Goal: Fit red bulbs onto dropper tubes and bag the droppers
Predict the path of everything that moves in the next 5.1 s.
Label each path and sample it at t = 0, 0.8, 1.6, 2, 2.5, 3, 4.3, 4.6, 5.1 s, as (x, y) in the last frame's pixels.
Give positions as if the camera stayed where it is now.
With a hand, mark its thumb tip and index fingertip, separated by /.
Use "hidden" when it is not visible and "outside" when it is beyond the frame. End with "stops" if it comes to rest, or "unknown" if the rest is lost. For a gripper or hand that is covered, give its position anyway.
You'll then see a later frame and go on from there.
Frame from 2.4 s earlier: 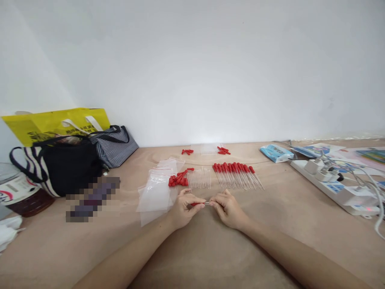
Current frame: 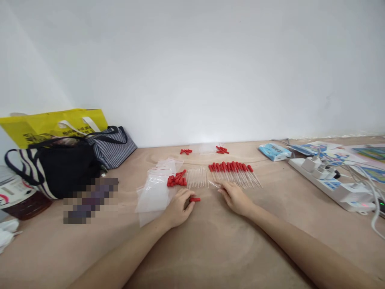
red rubber bulb: (195, 199) (199, 195) (197, 203) (198, 205) (197, 194) (224, 168) hidden hidden hidden
clear dropper tube: (216, 185) (210, 195) (208, 203) (207, 205) (208, 198) (226, 176) hidden hidden hidden
red rubber bulb: hidden hidden hidden hidden hidden hidden (182, 164) (197, 191) (199, 199)
clear dropper tube: hidden hidden hidden hidden hidden hidden (215, 176) (220, 185) (213, 195)
left hand: (194, 202)/(198, 198) (199, 196)/(203, 196) (201, 204)/(201, 207) (202, 206)/(203, 210) (196, 198)/(199, 191) (197, 201)/(197, 204) (187, 166)/(185, 167) (195, 188)/(195, 186) (200, 199)/(203, 200)
right hand: (220, 189)/(215, 186) (215, 200)/(213, 201) (214, 204)/(211, 207) (211, 204)/(209, 209) (214, 201)/(212, 202) (225, 174)/(223, 171) (215, 177)/(216, 181) (223, 189)/(217, 187) (217, 197)/(213, 197)

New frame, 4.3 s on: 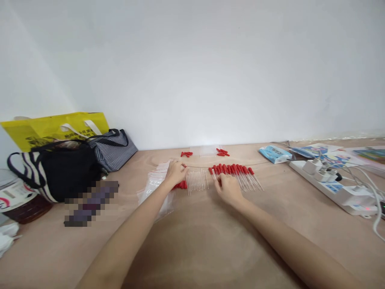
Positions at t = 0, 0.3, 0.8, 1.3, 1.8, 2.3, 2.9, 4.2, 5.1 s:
red rubber bulb: (183, 167) (198, 194) (200, 202) (200, 199) (198, 205) (200, 208) (199, 204) hidden hidden
clear dropper tube: (216, 179) (220, 188) (214, 198) (210, 201) (208, 204) (208, 208) (208, 205) hidden hidden
red rubber bulb: hidden hidden hidden hidden hidden hidden hidden (178, 184) (200, 202)
left hand: (187, 169)/(186, 169) (195, 191)/(196, 189) (201, 203)/(204, 203) (201, 199)/(204, 202) (203, 206)/(204, 210) (205, 208)/(205, 213) (200, 205)/(202, 202) (182, 186)/(181, 184) (199, 208)/(201, 200)
right hand: (216, 180)/(217, 184) (224, 192)/(218, 190) (218, 201)/(214, 201) (214, 205)/(209, 203) (215, 206)/(209, 206) (212, 207)/(209, 212) (214, 206)/(213, 208) (209, 178)/(211, 181) (227, 199)/(219, 193)

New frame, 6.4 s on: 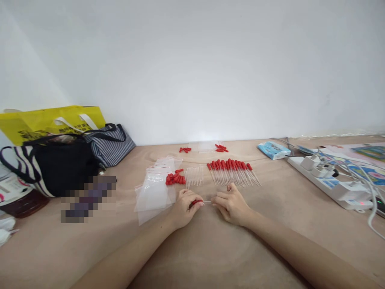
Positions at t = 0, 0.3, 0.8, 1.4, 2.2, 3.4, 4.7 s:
red rubber bulb: (196, 202) (198, 205) (198, 199) (231, 165) hidden hidden hidden
red rubber bulb: hidden hidden hidden hidden (181, 182) (203, 199) (197, 202)
clear dropper tube: hidden hidden hidden hidden (201, 178) (213, 192) (209, 202)
left hand: (203, 202)/(203, 206) (204, 204)/(203, 210) (202, 200)/(203, 202) (197, 199)/(198, 200) (184, 183)/(186, 181) (203, 200)/(205, 199) (202, 202)/(203, 205)
right hand: (216, 203)/(213, 206) (214, 203)/(211, 207) (211, 204)/(208, 205) (229, 169)/(229, 168) (203, 175)/(206, 178) (220, 196)/(215, 195) (215, 203)/(212, 206)

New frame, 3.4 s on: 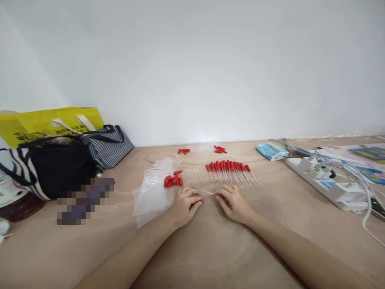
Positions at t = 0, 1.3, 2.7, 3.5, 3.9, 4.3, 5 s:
red rubber bulb: (202, 201) (195, 204) (208, 166) hidden hidden hidden hidden
clear dropper tube: (212, 193) (207, 204) hidden hidden hidden hidden hidden
red rubber bulb: hidden hidden (171, 182) (191, 198) (192, 195) (194, 193) (193, 198)
clear dropper tube: hidden hidden hidden (198, 177) (211, 190) (207, 192) (205, 199)
left hand: (201, 202)/(204, 201) (200, 204)/(201, 207) (174, 183)/(174, 178) (188, 200)/(190, 200) (193, 196)/(195, 198) (194, 196)/(198, 194) (197, 198)/(199, 201)
right hand: (219, 197)/(214, 197) (213, 205)/(210, 209) (212, 174)/(211, 173) (201, 174)/(201, 175) (220, 191)/(213, 190) (217, 195)/(209, 195) (211, 202)/(207, 203)

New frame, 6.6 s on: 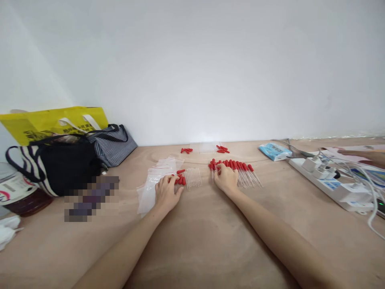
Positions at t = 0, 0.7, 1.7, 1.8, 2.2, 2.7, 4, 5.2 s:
red rubber bulb: hidden (170, 178) (183, 182) (190, 185) (197, 196) (198, 194) (200, 198) (207, 166)
clear dropper tube: hidden (201, 178) (212, 180) (215, 185) (210, 193) (208, 196) (208, 198) (207, 175)
left hand: (181, 188)/(180, 179) (172, 179)/(171, 175) (182, 178)/(182, 180) (193, 187)/(193, 188) (202, 197)/(199, 200) (201, 196)/(202, 196) (204, 201)/(205, 203) (195, 196)/(197, 194)
right hand: (217, 171)/(217, 169) (204, 174)/(206, 177) (218, 185)/(215, 185) (222, 190)/(216, 187) (218, 197)/(212, 195) (216, 201)/(209, 198) (212, 201)/(208, 200) (207, 176)/(207, 176)

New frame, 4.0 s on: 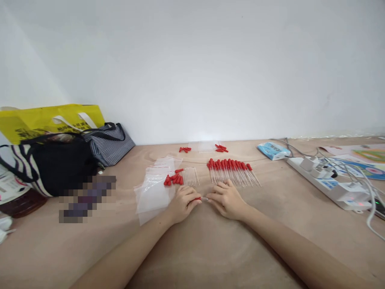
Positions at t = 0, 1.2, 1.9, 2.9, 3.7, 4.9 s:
red rubber bulb: (198, 198) (205, 165) stops
clear dropper tube: (206, 198) (206, 174) hidden (205, 178) stops
red rubber bulb: (179, 171) (179, 171) (180, 170) (195, 193) (196, 198) (206, 173)
clear dropper tube: hidden hidden (195, 177) (209, 193) (208, 198) (214, 182)
left hand: (202, 201)/(203, 203) (193, 196)/(195, 194) (180, 172)/(178, 172) (199, 196)/(199, 195) (200, 197)/(201, 201) (195, 196)/(194, 192)
right hand: (210, 201)/(207, 200) (206, 175)/(206, 175) (198, 176)/(200, 178) (223, 195)/(212, 192) (215, 201)/(208, 199) (217, 187)/(214, 186)

